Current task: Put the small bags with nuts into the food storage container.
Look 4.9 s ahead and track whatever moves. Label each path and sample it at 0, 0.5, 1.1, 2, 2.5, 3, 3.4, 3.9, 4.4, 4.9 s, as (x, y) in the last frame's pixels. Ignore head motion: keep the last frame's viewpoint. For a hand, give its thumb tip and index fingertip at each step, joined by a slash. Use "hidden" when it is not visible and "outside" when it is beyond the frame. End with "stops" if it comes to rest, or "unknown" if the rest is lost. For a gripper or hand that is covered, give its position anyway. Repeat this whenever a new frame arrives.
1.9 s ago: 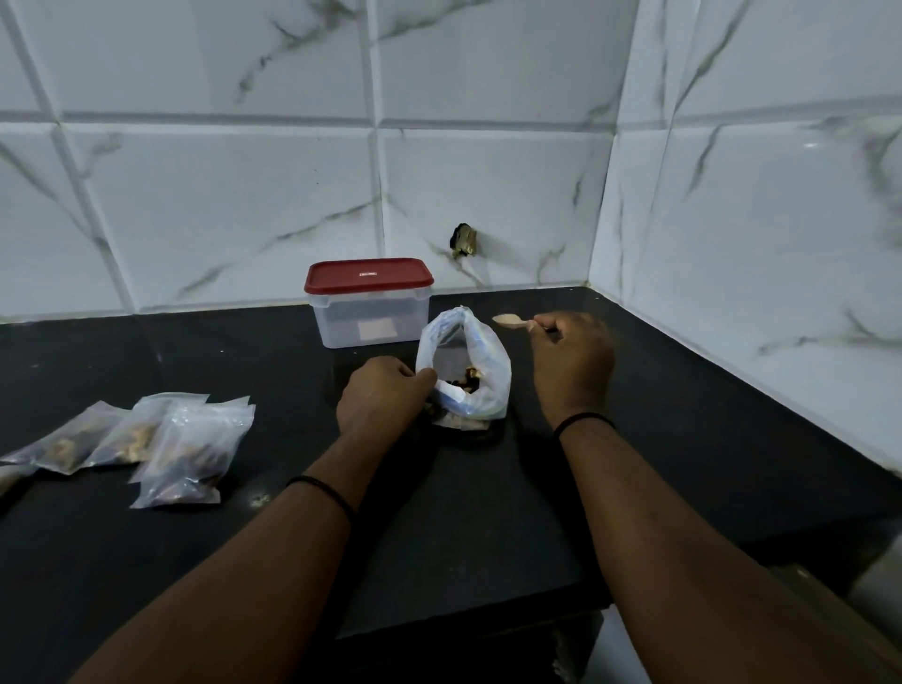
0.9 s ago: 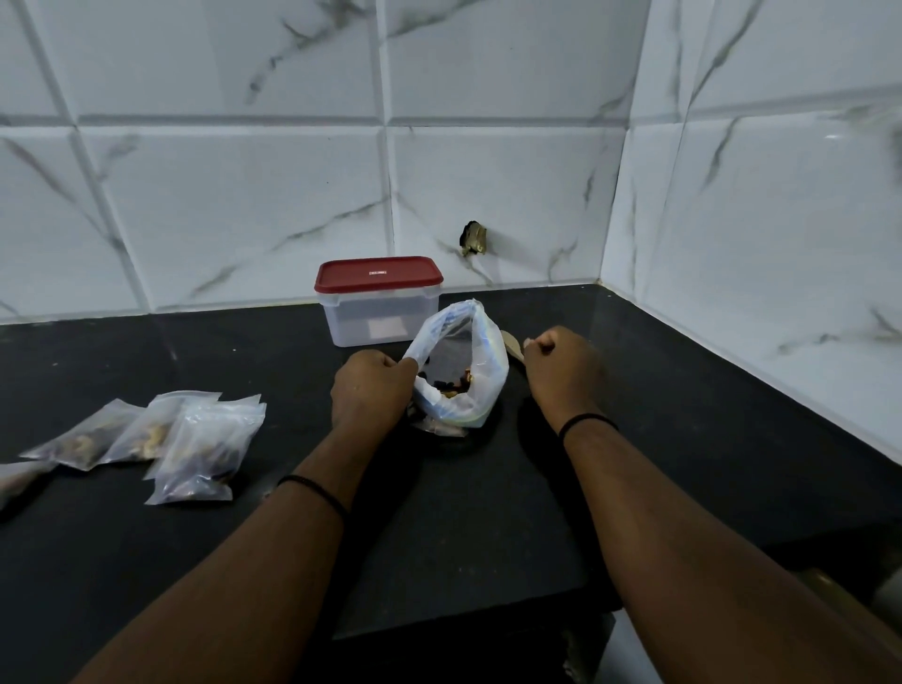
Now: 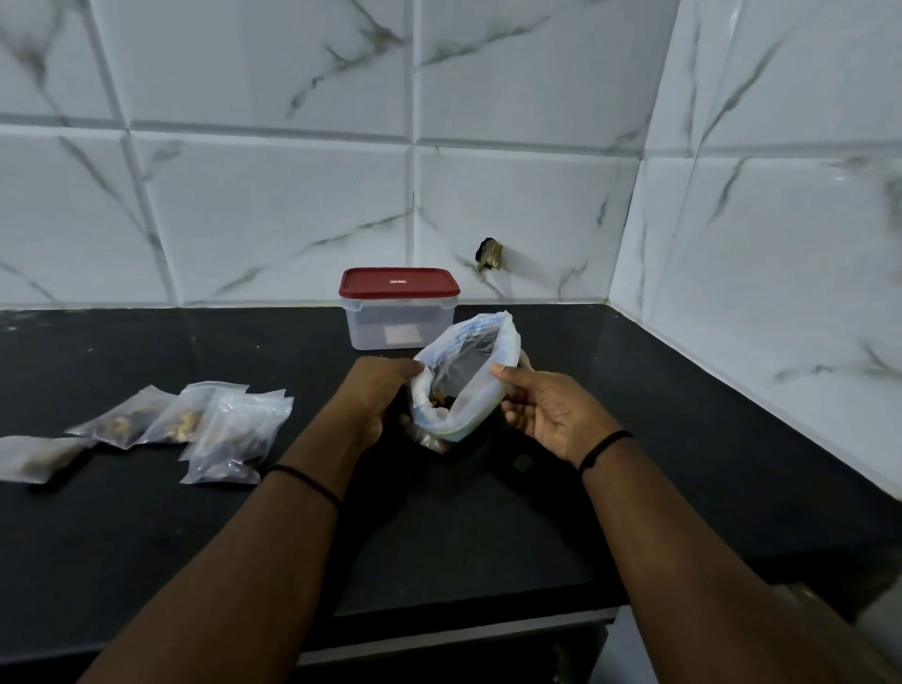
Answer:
large zip bag with blue seal: (462, 381) (464, 365) (459, 373) (453, 389) (460, 395) (451, 381) (435, 374) (443, 400) (446, 362) (444, 382)
left hand: (421, 373)/(426, 381) (424, 344)/(432, 346) (417, 355)/(424, 357) (405, 364)/(393, 369) (409, 362)/(401, 387) (363, 336)/(367, 329) (364, 320)/(365, 312) (377, 363)/(370, 369) (356, 299)/(361, 290) (379, 322)/(370, 335)
right hand: (488, 372)/(493, 381) (494, 359)/(491, 380) (499, 359)/(507, 375) (484, 358)/(482, 361) (526, 354)/(523, 378) (534, 376)/(519, 383) (515, 381)/(522, 384) (496, 376)/(485, 367) (534, 343)/(538, 325) (483, 350)/(490, 355)

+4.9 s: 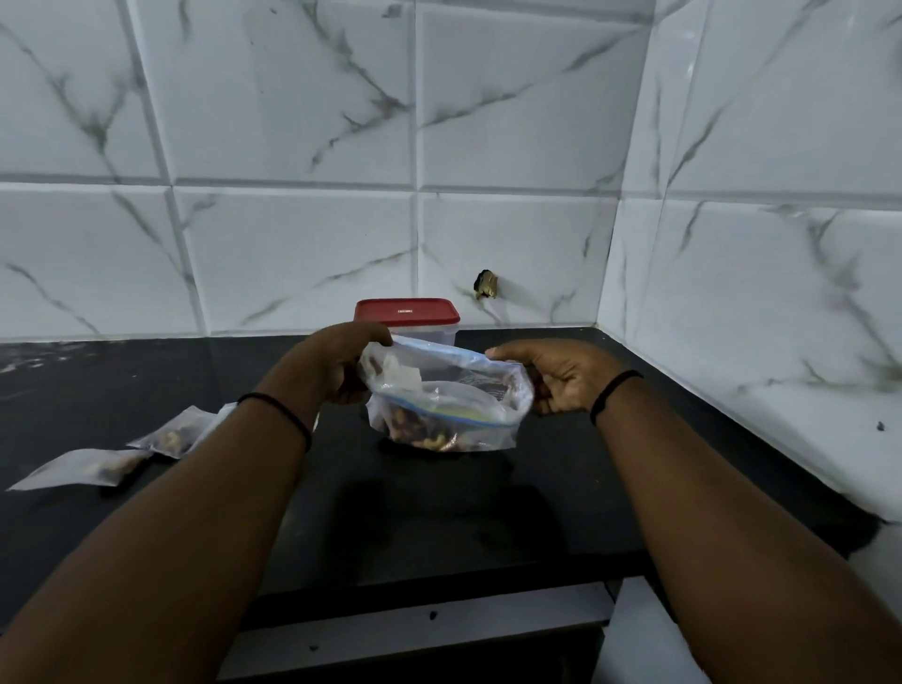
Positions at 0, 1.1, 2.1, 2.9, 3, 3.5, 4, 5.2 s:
large zip bag with blue seal: (447, 398) (456, 403) (435, 397) (443, 385) (448, 384) (433, 378) stops
left hand: (391, 347)/(384, 359) (418, 381)/(423, 362) (378, 336)/(388, 331) (403, 356)/(389, 336) (379, 360)/(379, 343) (385, 328)/(370, 323) (386, 330)/(394, 335) (383, 356)/(385, 330)
right hand: (478, 369)/(485, 374) (485, 372)/(499, 355) (472, 347)/(465, 362) (506, 334)/(501, 343) (526, 336)/(525, 338) (489, 311)/(502, 360) (494, 320)/(491, 342) (490, 313)/(483, 330)

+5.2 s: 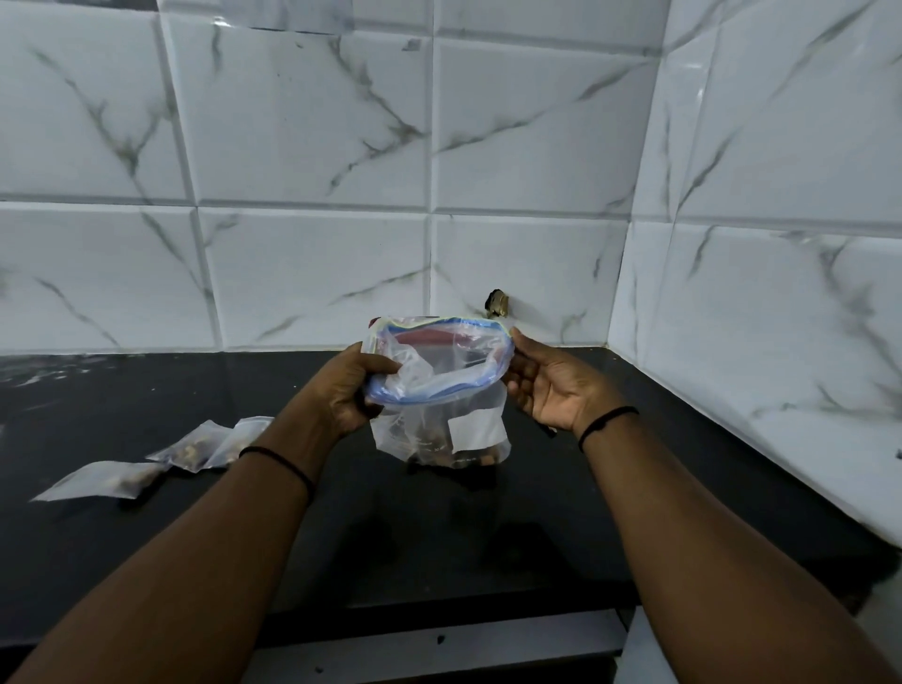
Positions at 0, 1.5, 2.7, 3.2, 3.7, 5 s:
left hand: (398, 374)/(400, 349) (390, 329)/(380, 351) (378, 335)/(389, 322) (415, 318)/(376, 336) (374, 344)/(387, 339) (335, 332)/(341, 317)
right hand: (504, 334)/(497, 350) (498, 364)/(507, 376) (479, 336)/(488, 334) (513, 300)/(536, 340) (519, 333)/(523, 325) (547, 323)/(544, 320)

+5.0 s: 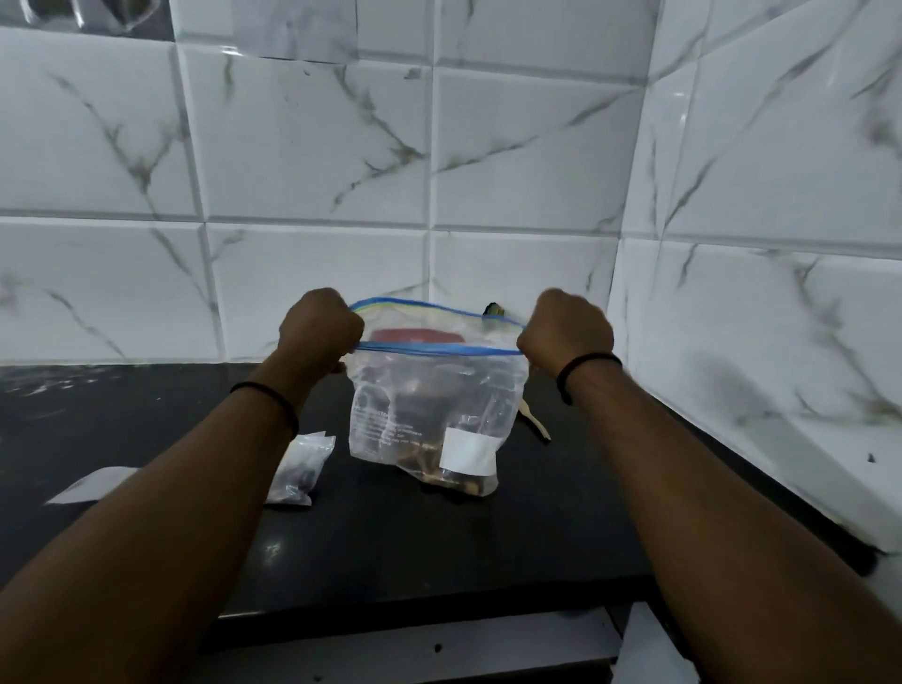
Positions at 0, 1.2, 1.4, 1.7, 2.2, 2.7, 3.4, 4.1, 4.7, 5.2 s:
large zip bag with blue seal: (435, 398) (420, 386) (421, 385) (421, 382) (459, 353) (466, 393) (460, 387) (455, 416) (463, 403) (465, 424)
left hand: (340, 342)/(345, 328) (336, 292)/(335, 289) (326, 320)/(308, 303) (346, 309)/(347, 318) (360, 239)/(373, 271) (367, 300)/(377, 322) (374, 302)/(390, 303) (453, 358)/(433, 351) (419, 350)/(404, 352) (425, 396)/(401, 399)
right hand: (539, 334)/(537, 331) (535, 317)/(531, 320) (504, 328)/(514, 322) (488, 305)/(492, 312) (560, 261)/(546, 278) (560, 305)/(560, 327) (553, 320)/(529, 317) (495, 398)/(520, 390) (518, 357)/(524, 365) (522, 397)/(525, 397)

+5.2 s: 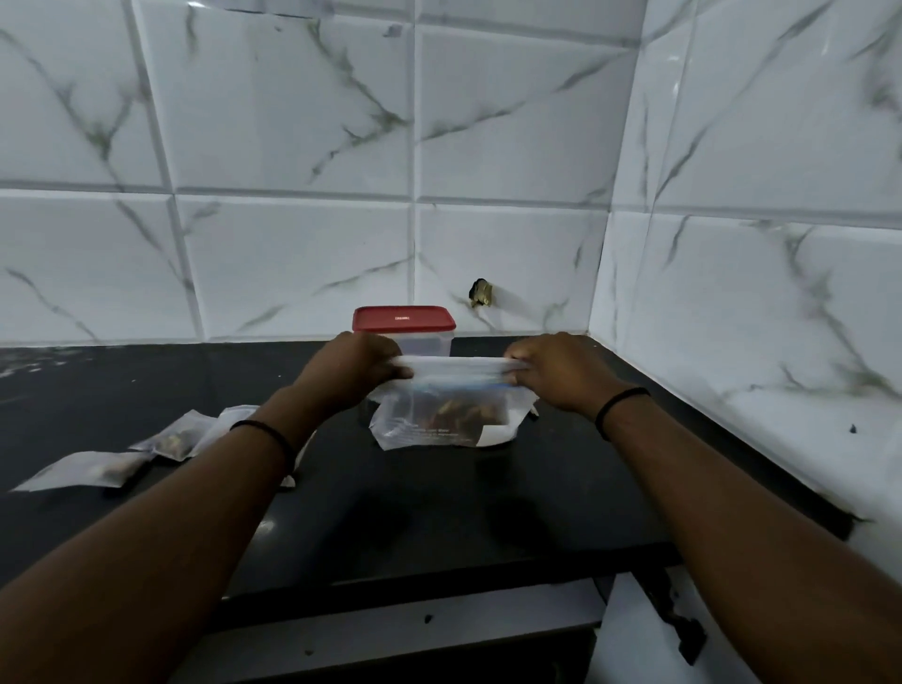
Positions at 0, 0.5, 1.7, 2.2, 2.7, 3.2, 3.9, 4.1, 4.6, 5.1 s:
large zip bag with blue seal: (451, 402) (451, 433) (445, 445) (510, 424) (533, 412) stops
clear plastic food container: (407, 344) (407, 344) (407, 344) (407, 344) (407, 344) (407, 344) (398, 352) (390, 365) (384, 399) (386, 395)
red container lid: (403, 319) (403, 319) (403, 319) (403, 319) (403, 319) (403, 319) (393, 320) (384, 331) (373, 360) (370, 356)
left hand: (410, 374)/(385, 377) (406, 385)/(398, 414) (444, 464)/(426, 407) (506, 433)/(495, 403) (405, 395)/(399, 378) (369, 383)/(350, 381) (373, 379)/(368, 360) (374, 386)/(351, 372) (382, 414)/(327, 402) (376, 406)/(349, 393)
right hand: (510, 374)/(513, 373) (498, 396)/(537, 418) (452, 459)/(449, 410) (515, 429)/(507, 411) (443, 392)/(434, 382) (414, 384)/(420, 381) (409, 359)/(449, 340) (404, 376)/(454, 344) (418, 408)/(444, 378) (319, 389)/(341, 357)

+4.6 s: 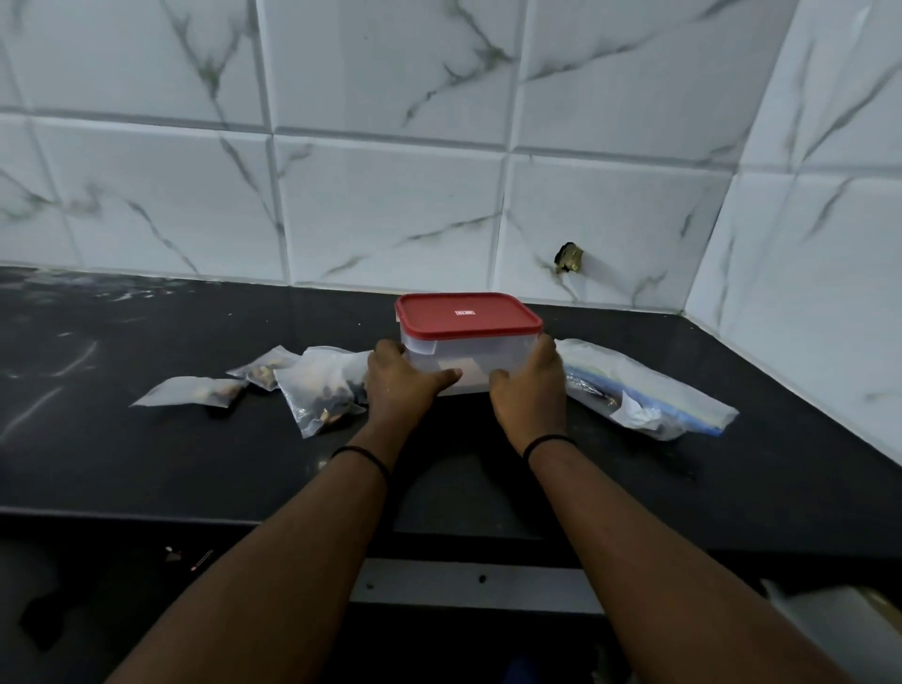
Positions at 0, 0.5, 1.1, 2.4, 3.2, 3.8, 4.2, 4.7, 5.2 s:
large zip bag with blue seal: (634, 391) (634, 391) (634, 391) (634, 391) (634, 391) (631, 392) (619, 395) (628, 395) (665, 336)
red container lid: (467, 313) (467, 308) (475, 303) (649, 242) (783, 395) (838, 404) stops
left hand: (468, 371)/(411, 354) (461, 363)/(431, 347) (464, 367)/(415, 334) (464, 372)/(391, 308) (598, 355)/(563, 401) (593, 366)/(566, 397) (588, 374)/(569, 397) (583, 372)/(566, 399) (574, 267)/(546, 309)
right hand: (503, 371)/(533, 342) (407, 338)/(429, 309) (419, 294)/(436, 292) (667, 239)/(680, 221) (784, 356)/(791, 366) (615, 374)/(663, 376) (614, 396)/(633, 391) (612, 395)/(628, 396) (656, 338)/(640, 333)

